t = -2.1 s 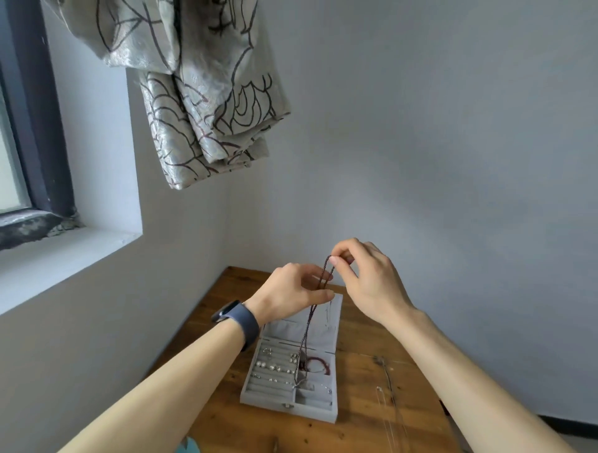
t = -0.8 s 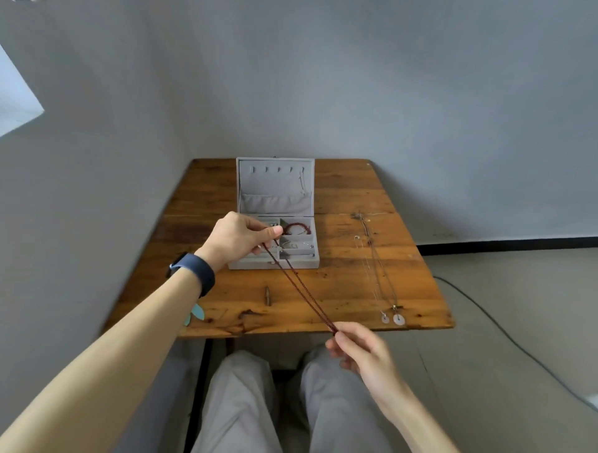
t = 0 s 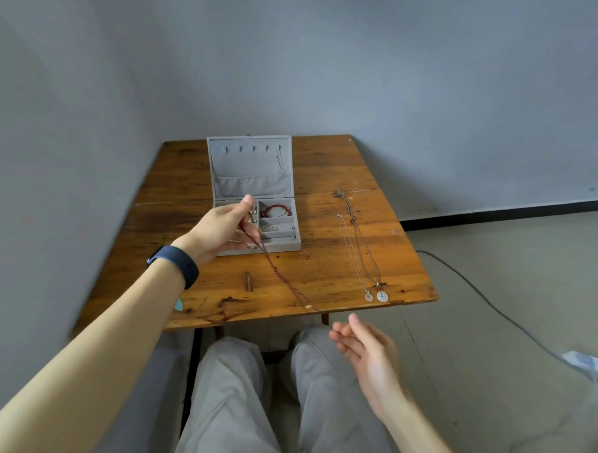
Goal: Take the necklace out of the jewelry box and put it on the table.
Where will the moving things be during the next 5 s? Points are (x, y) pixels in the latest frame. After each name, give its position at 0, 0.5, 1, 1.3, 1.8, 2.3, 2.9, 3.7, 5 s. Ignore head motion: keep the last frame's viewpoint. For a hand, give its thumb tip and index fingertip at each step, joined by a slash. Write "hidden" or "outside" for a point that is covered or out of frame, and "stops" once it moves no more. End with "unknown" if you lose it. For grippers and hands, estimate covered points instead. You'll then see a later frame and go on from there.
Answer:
dark red cord necklace: (278, 273) (255, 278) (279, 277) (284, 286) (309, 297) (354, 273) (372, 261) (373, 265) hidden
left hand: (254, 195)/(252, 223) (283, 195)/(278, 223) (256, 198)/(246, 223) (257, 218)/(245, 235) (272, 251)/(289, 241) (333, 209)/(342, 210) (367, 202)/(374, 203) (367, 201)/(372, 205) (241, 219)/(243, 196)
right hand: (348, 322)/(339, 330) (272, 263)/(282, 240) (323, 306)/(313, 314) (337, 317)/(328, 320) (368, 352)/(360, 345) (403, 341)/(400, 333) (404, 297)/(402, 293) (399, 295)/(399, 292) (310, 199)/(306, 188)

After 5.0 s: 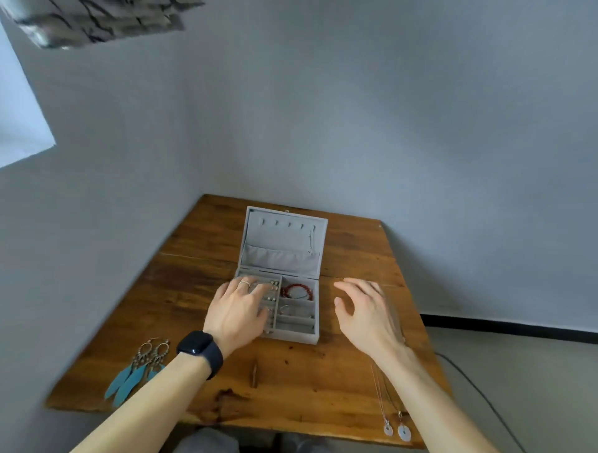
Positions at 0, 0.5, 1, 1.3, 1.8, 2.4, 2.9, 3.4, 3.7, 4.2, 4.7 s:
thin silver pendant necklace: (311, 240) (311, 240) (316, 240) (312, 245) (313, 224) (314, 226) (328, 217) (329, 251) (324, 290) (295, 342) (294, 353)
left hand: (264, 302)/(271, 277) (253, 251)/(233, 228) (239, 267)/(239, 236) (241, 266)/(239, 235) (250, 261)/(240, 228) (280, 222)/(282, 202) (272, 221)/(280, 205) (302, 223)/(309, 199) (321, 264)/(323, 262) (293, 280)/(304, 292) (270, 296)/(285, 299)
right hand: (340, 298)/(337, 283) (313, 249)/(317, 242) (308, 239)/(312, 239) (319, 232)/(317, 231) (331, 203)/(330, 206) (330, 212)/(326, 213) (346, 197)/(345, 199) (331, 204)/(328, 210) (319, 244)/(317, 250) (304, 346)/(295, 352) (319, 382)/(311, 391)

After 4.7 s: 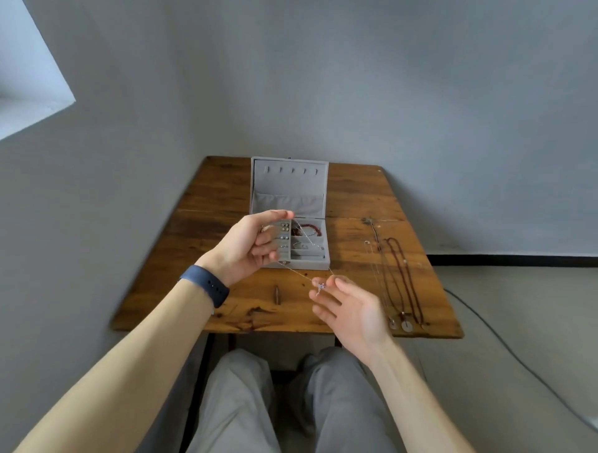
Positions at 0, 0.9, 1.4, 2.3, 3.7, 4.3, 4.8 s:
thin silver pendant necklace: (308, 261) (304, 274) (321, 289) (321, 278) (290, 284) (290, 288) (296, 293)
left hand: (284, 215)/(297, 217) (283, 239)/(289, 238) (294, 269)/(285, 275) (304, 231)/(305, 227) (283, 223)/(288, 224) (271, 219)/(274, 217) (272, 265)/(286, 248)
right hand: (332, 281)/(326, 286) (314, 315)/(310, 305) (352, 308)/(353, 302) (333, 311)/(340, 312) (312, 307)/(299, 316) (316, 329)/(301, 319) (328, 329)/(321, 319)

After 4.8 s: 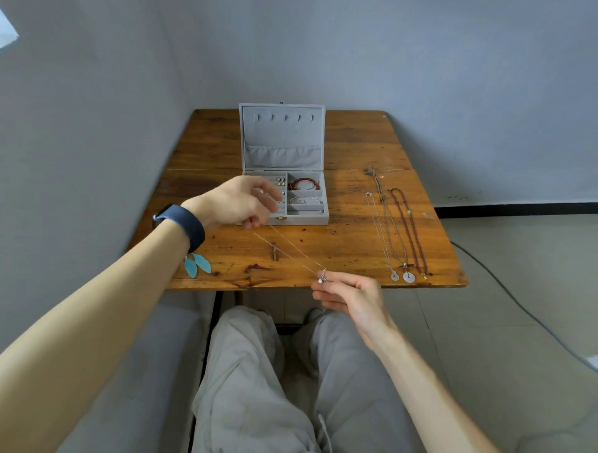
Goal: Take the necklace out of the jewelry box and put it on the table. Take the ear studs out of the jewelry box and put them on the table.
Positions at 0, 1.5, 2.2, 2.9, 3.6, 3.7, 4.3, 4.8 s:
thin silver pendant necklace: (292, 249) (427, 250) (427, 247) (430, 240) stops
silver drop ear stud: (255, 181) (255, 181) (255, 181) (255, 181) (255, 181) (255, 181) (255, 181) (273, 184)
left hand: (264, 222)/(279, 203) (420, 206)/(426, 207) (426, 201)/(430, 207) (394, 210)/(403, 191) (252, 215)/(251, 191) (243, 207)/(243, 184) (245, 177)/(245, 171) (247, 171)/(246, 176)
right hand: (325, 284)/(318, 274) (452, 280)/(454, 281) (444, 277)/(447, 276) (445, 267)/(445, 252) (297, 214)/(293, 198) (285, 206)/(282, 190) (261, 172)/(260, 167) (261, 167)/(262, 171)

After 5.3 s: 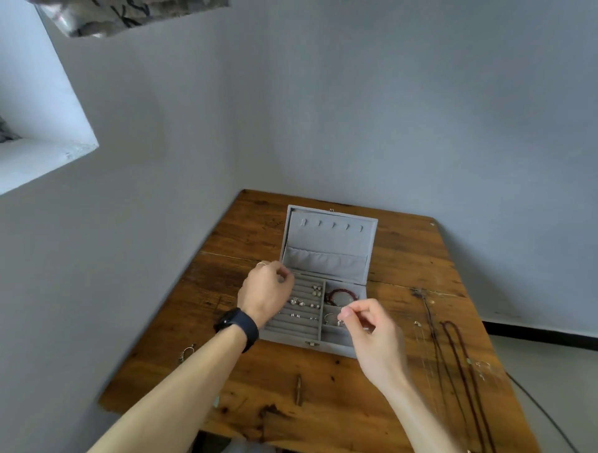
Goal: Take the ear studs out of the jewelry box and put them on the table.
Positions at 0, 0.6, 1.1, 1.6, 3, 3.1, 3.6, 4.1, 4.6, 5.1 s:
silver drop ear stud: hidden (257, 388) (259, 413) (271, 388) (278, 371) stops
silver drop ear stud: (339, 321) (295, 403) (279, 420) (281, 397) (287, 374) stops
pearl drop ear stud: (314, 290) (314, 290) (314, 290) (314, 290) (314, 290) (314, 290) (314, 290) (314, 290) (314, 290) (305, 318)
pearl drop ear stud: (319, 291) (319, 291) (319, 291) (319, 291) (319, 291) (319, 291) (319, 291) (321, 299) (324, 310) (329, 325)
left hand: (290, 272)/(289, 276) (252, 372)/(257, 370) (256, 401)/(263, 391) (271, 373)/(277, 369) (268, 350)/(274, 332) (268, 345)/(274, 325) (294, 293)/(299, 278) (309, 277)/(312, 279) (310, 278)/(313, 277) (301, 307)/(301, 307)
right hand: (344, 312)/(345, 313) (302, 397)/(295, 387) (285, 415)/(277, 409) (287, 389)/(283, 382) (308, 373)/(305, 356) (312, 370)/(310, 352) (331, 303)/(328, 292) (323, 283)/(320, 278) (322, 285)/(319, 281) (338, 321)/(337, 319)

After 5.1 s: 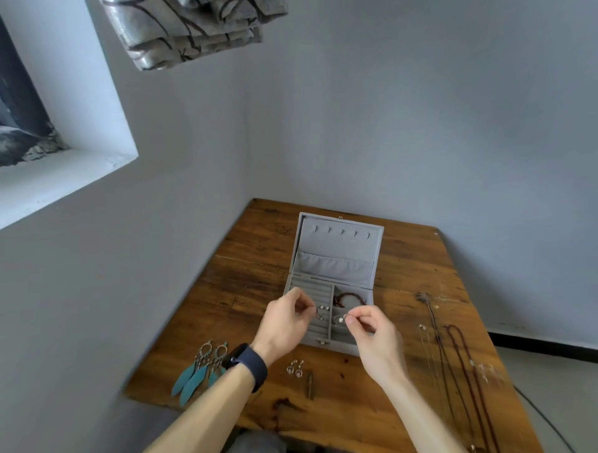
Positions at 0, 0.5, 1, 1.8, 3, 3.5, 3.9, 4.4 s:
pearl drop ear stud: (319, 314) (309, 401) (312, 393) (323, 405) (310, 359) stops
pearl drop ear stud: (341, 319) (331, 413) (323, 402) (332, 405) (317, 360) stops
left hand: (313, 306)/(313, 306) (308, 377)/(310, 374) (313, 365)/(314, 362) (324, 366)/(324, 367) (310, 314)/(313, 301) (280, 307)/(286, 290) (285, 289)/(289, 280) (290, 289)/(292, 285)
right hand: (348, 319)/(347, 317) (335, 400)/(331, 393) (326, 380)/(322, 377) (334, 378)/(330, 375) (336, 328)/(330, 316) (322, 316)/(318, 305) (300, 294)/(297, 286) (300, 295)/(297, 290)

